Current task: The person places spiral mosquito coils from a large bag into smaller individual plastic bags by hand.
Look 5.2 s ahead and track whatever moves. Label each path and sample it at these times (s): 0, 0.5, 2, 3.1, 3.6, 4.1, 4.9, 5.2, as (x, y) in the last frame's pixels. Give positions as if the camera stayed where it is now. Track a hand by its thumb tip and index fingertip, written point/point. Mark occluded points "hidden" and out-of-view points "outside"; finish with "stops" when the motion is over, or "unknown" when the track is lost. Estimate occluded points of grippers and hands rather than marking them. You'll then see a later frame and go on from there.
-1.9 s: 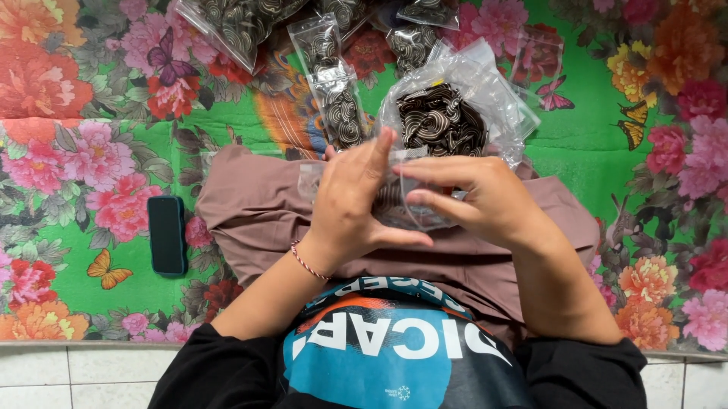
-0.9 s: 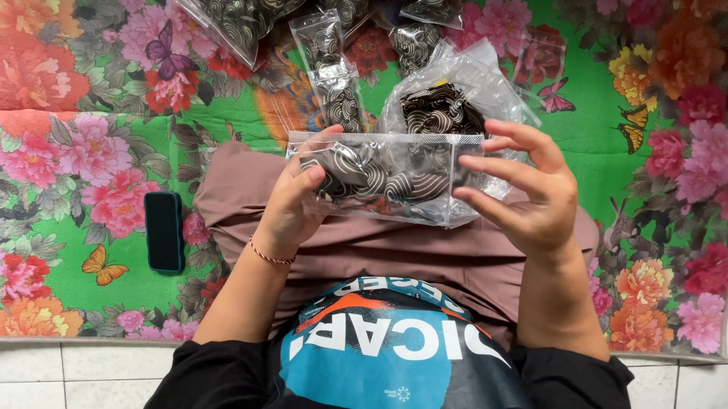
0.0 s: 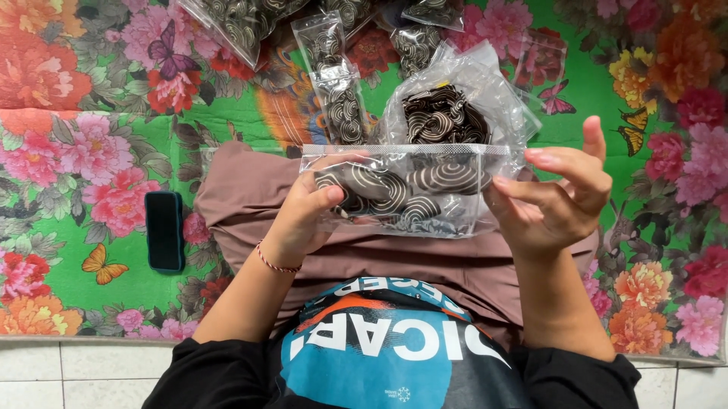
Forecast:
clear zip bag of spiral coils: (400, 190) (398, 190) (326, 145) (365, 166) (370, 170) (385, 168) (393, 179) (401, 185)
dark striped spiral coil: (445, 176) (426, 189) (335, 142) hidden hidden hidden hidden hidden
dark striped spiral coil: hidden hidden hidden (476, 156) (458, 180) (467, 169) (441, 192) (438, 199)
left hand: (343, 191)/(363, 161) (344, 191)/(358, 150) (284, 164)/(288, 144) (319, 178)/(324, 140) (324, 187)/(331, 144) (339, 185)/(340, 152) (346, 196)/(346, 159) (353, 195)/(354, 162)
right hand: (494, 183)/(501, 185) (464, 206)/(462, 191) (436, 150)/(418, 140) (505, 142)/(492, 134) (473, 162)/(472, 154) (479, 148)/(478, 140) (495, 159)/(490, 161) (471, 180)/(503, 169)

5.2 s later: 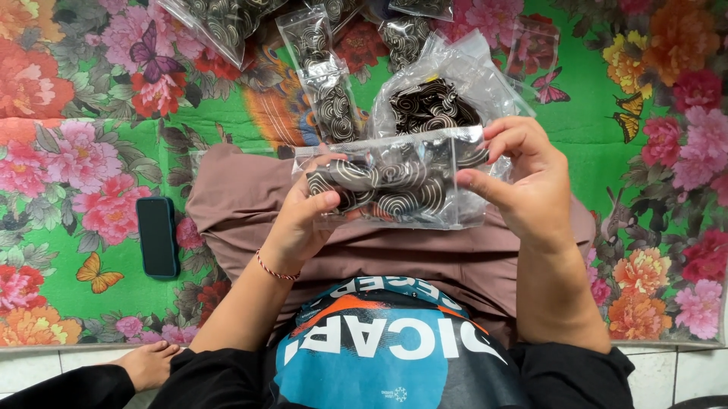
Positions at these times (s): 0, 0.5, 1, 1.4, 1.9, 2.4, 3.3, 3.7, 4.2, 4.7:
clear zip bag of spiral coils: (389, 181) (338, 141) (341, 137) (330, 137) (328, 138) (350, 154) (368, 162) (378, 200) (387, 200) (390, 201)
dark striped spiral coil: hidden hidden hidden hidden hidden (463, 136) (399, 149) hidden hidden hidden
left hand: (341, 193)/(341, 158) (286, 158)/(302, 152) (286, 159)/(302, 151) (281, 159)/(297, 148) (277, 163)/(293, 149) (304, 175)/(312, 153) (337, 193)/(334, 154) (369, 228)/(367, 161) (382, 182)/(383, 163) (375, 176)/(382, 166)
right hand: (459, 172)/(492, 160) (455, 114)/(443, 105) (387, 149)/(393, 136) (405, 139)/(405, 126) (416, 164)/(419, 157) (481, 122)/(488, 115) (434, 166)/(436, 140) (412, 198)/(412, 193) (433, 177)/(431, 172) (431, 183)/(434, 176)

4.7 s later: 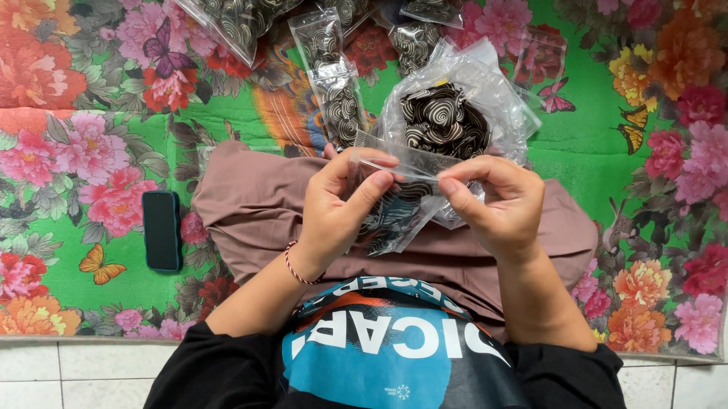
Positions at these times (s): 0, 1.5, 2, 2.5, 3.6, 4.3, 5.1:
clear zip bag of spiral coils: (400, 199) (403, 201) (409, 212) (408, 216) (417, 222) (419, 219) (417, 229)
left hand: (388, 173)/(394, 163) (379, 178)/(386, 173) (400, 203)/(397, 202) (405, 214)/(400, 209) (389, 232)/(378, 223) (400, 228)/(397, 219) (395, 241)/(396, 239)
right hand: (441, 183)/(444, 176) (433, 202)/(440, 188) (424, 209)/(430, 199) (422, 216)/(427, 209) (455, 226)/(466, 219) (447, 222)/(454, 218) (434, 238)/(447, 232)

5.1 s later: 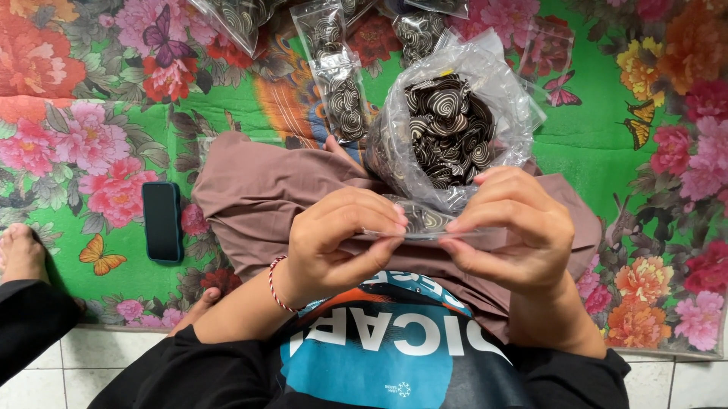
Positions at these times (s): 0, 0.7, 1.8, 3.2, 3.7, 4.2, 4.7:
clear zip bag of spiral coils: (423, 225) (424, 230) (431, 235) (429, 232) (429, 230) (428, 236) (365, 173)
left hand: (401, 237)/(402, 235) (419, 238)/(415, 222) (429, 246)/(427, 240) (416, 241)/(413, 235) (414, 237)/(415, 232) (405, 239)/(431, 232) (297, 144)/(336, 125)
right hand: (440, 235)/(454, 228) (431, 235)/(442, 237) (429, 244)/(441, 239) (443, 239)/(454, 233) (447, 235)/(456, 231) (448, 235)/(456, 232) (544, 194)/(532, 166)

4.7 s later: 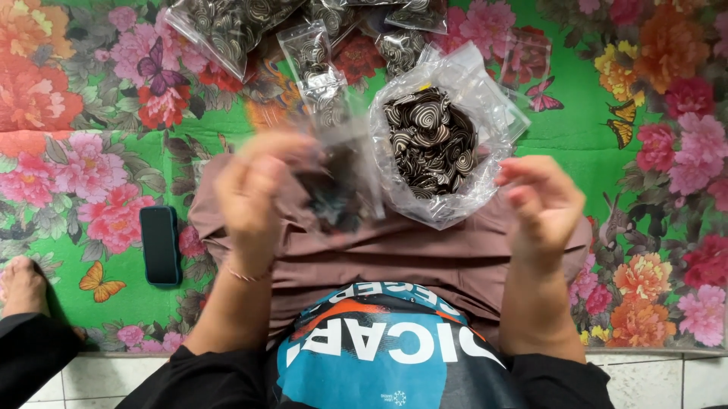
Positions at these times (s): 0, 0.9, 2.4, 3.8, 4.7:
clear zip bag of spiral coils: (336, 184) (328, 82) (326, 76) (329, 55) (329, 55)
empty clear zip bag: (524, 58) (524, 58) (531, 23) outside (439, 45)
left hand: (273, 161)/(311, 141) (315, 66)/(296, 59) (327, 76)/(293, 58) outside (416, 89)/(427, 85)
right hand: (515, 195)/(504, 169) (513, 112)/(523, 101) (526, 54)/(548, 55) (575, 48)/(560, 25) (430, 112)/(441, 88)

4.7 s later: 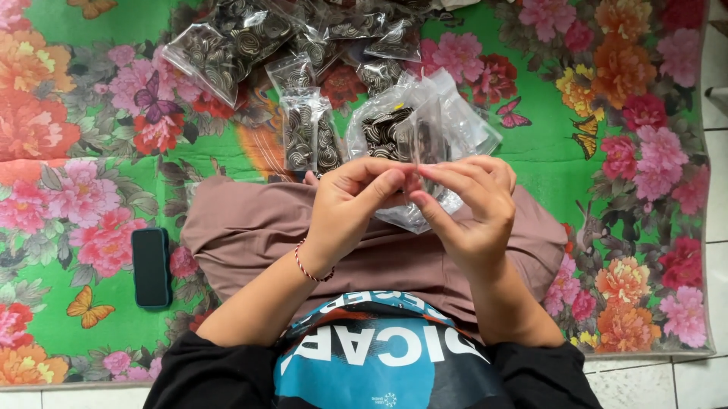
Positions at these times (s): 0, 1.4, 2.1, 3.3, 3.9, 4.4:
empty clear zip bag: (419, 136) (385, 162) (375, 145) (355, 157) (383, 153) (384, 166)
left hand: (398, 170)/(409, 164) (404, 216)/(390, 217) (411, 216)/(400, 202) (411, 217)/(394, 223) (415, 224)/(402, 223) (446, 242)/(429, 230)
right hand: (413, 194)/(423, 172) (406, 211)/(413, 210) (401, 200)/(417, 205) (433, 214)/(405, 209) (434, 227)/(414, 183) (427, 239)/(420, 197)

